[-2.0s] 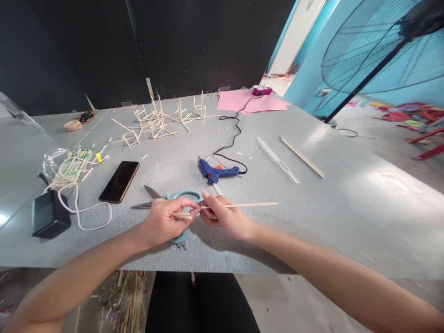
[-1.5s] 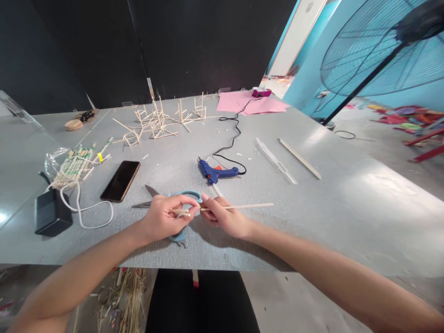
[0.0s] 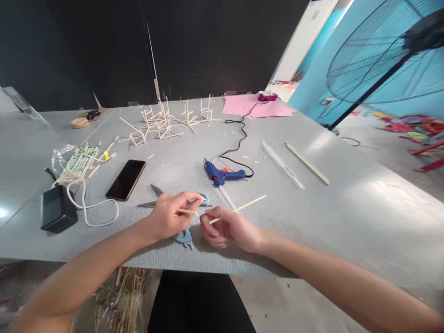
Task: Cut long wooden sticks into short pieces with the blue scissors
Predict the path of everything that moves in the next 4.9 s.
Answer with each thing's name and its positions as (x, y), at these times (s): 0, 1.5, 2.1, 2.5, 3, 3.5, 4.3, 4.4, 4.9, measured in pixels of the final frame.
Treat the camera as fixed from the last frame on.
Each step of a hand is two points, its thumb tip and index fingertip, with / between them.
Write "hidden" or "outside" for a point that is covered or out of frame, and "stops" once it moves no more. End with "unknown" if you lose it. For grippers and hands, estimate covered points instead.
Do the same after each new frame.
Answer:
long wooden stick: (238, 209) (221, 179) (227, 171) (341, 97) hidden hidden hidden hidden hidden
short wooden stick piece: (187, 212) (199, 216) (200, 192) hidden hidden hidden hidden hidden hidden
left hand: (198, 204)/(201, 202) (209, 201)/(214, 232) (205, 198)/(211, 206) (195, 185)/(205, 197) (197, 189)/(202, 196) (194, 189)/(198, 195) (186, 190)/(189, 191) stops
right hand: (205, 213)/(217, 231) (201, 197)/(204, 207) (207, 188)/(204, 193) (296, 124)/(297, 133) (293, 151)/(297, 150) unknown

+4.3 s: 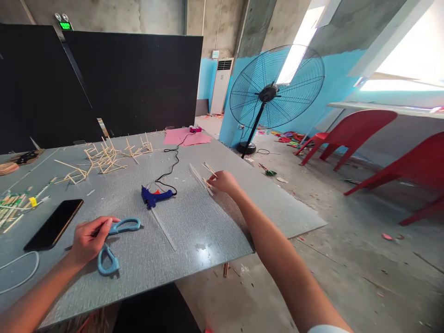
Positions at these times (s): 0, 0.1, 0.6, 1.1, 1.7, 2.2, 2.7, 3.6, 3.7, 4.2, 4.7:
right hand: (209, 182)/(212, 182) (208, 183)/(212, 183) (209, 186)/(212, 184) (211, 186)/(213, 185) (210, 186)/(216, 184) (214, 184)/(220, 182) (218, 182)/(223, 181) (217, 192)/(219, 191) (217, 191)/(219, 191) (209, 186)/(213, 183) (210, 174)/(210, 177)

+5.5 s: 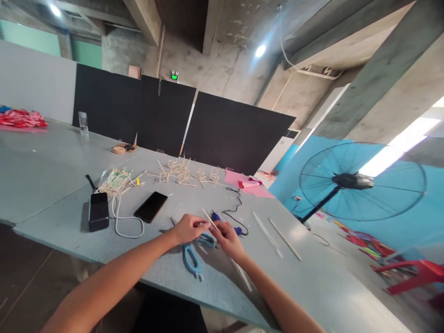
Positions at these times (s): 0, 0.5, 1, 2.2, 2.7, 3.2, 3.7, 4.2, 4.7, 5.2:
long wooden stick: (211, 221) (215, 214) (225, 207) (217, 214) (215, 216) (219, 215) stops
left hand: (210, 224)/(211, 228) (208, 215)/(203, 222) (216, 229)/(208, 236) (214, 230)/(207, 234) (213, 233)/(206, 235) (212, 232)/(208, 234) stops
right hand: (208, 224)/(207, 230) (219, 220)/(211, 226) (228, 215)/(215, 213) (216, 225)/(211, 223) (215, 227)/(213, 223) (218, 225)/(216, 222) (218, 226)/(215, 222) (218, 226)/(217, 224) (216, 227)/(215, 220) (217, 226)/(218, 218)

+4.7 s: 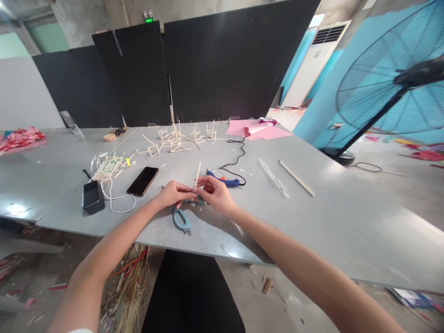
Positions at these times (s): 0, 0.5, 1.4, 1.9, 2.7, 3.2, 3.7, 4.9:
blue-handled scissors: (178, 204) (178, 204) (178, 204) (178, 204) (178, 204) (174, 205) (178, 197) (215, 165)
long wooden stick: (198, 177) (198, 176) (177, 163) (170, 159) (173, 167) (170, 165) (160, 159) (199, 185)
left hand: (197, 196)/(198, 196) (197, 196)/(197, 195) (183, 177)/(183, 180) (176, 174)/(175, 177) (176, 180)/(178, 180) (174, 176)/(176, 176) (166, 170)/(169, 168) (198, 196)/(197, 204)
right hand: (194, 189)/(197, 183) (195, 188)/(199, 180) (218, 171)/(214, 169) outside/(148, 331) (220, 246)/(215, 244) (177, 213)/(191, 203) (183, 202)/(186, 200) (198, 179)/(204, 182)

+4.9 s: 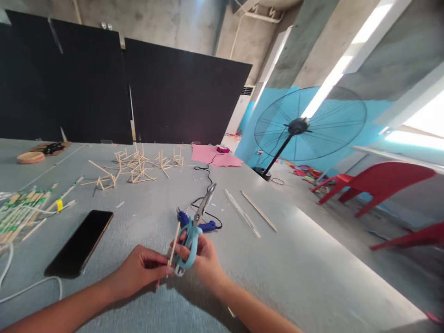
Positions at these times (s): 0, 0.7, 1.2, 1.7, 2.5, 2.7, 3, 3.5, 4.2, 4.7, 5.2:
blue-handled scissors: (196, 222) (191, 225) (189, 230) (192, 226) (198, 230) (197, 228) (206, 226) (199, 226) (203, 224) (204, 236) (201, 235)
long wooden stick: (173, 246) (172, 242) (177, 245) (172, 236) (179, 241) (178, 242) (178, 237) (172, 230) (171, 231) (174, 225) (171, 229)
left hand: (174, 271)/(171, 280) (172, 270)/(167, 280) (170, 268)/(171, 273) (171, 264)/(173, 268) (173, 266)/(172, 272) (172, 263)/(174, 269) (171, 259)/(171, 271) (169, 251)/(170, 261) (167, 251)/(172, 256) (170, 249)/(172, 254) (179, 259)/(178, 259)
right hand: (175, 247)/(180, 243) (168, 255)/(175, 247) (168, 256)/(176, 250) (169, 255)/(176, 247) (173, 254)/(179, 247) (175, 253)/(179, 246) (181, 244)/(185, 241) (176, 253)/(182, 236) (181, 253)/(186, 235) (193, 248)/(197, 251) (191, 255)/(192, 243)

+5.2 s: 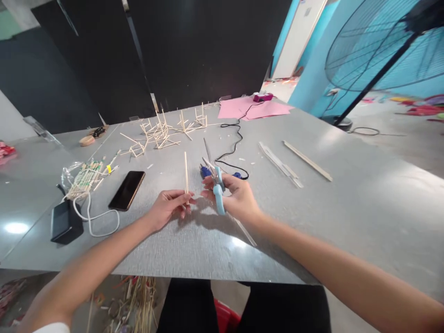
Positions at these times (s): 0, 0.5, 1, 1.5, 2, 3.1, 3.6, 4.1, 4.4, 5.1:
blue-handled scissors: (215, 178) (213, 194) (212, 193) (210, 193) (210, 193) (213, 193) (225, 181) (205, 205) stops
long wooden stick: (186, 175) (200, 190) (199, 191) (200, 190) (202, 190) (204, 189) (193, 178) (206, 203) (209, 215) (209, 213)
left hand: (193, 195)/(195, 199) (202, 216)/(204, 217) (202, 217)/(205, 222) (201, 218)/(206, 221) (200, 217)/(205, 223) (200, 215)/(203, 219) (189, 205)/(193, 205) (183, 210)/(193, 209) (180, 212)/(190, 212) (180, 212)/(190, 213)
right hand: (203, 192)/(206, 185) (196, 206)/(202, 206) (196, 208)/(201, 204) (194, 207)/(201, 207) (194, 209)/(200, 208) (195, 209)/(202, 208) (209, 194)/(218, 189) (209, 208)/(206, 200) (212, 207)/(208, 200) (215, 208)/(211, 201)

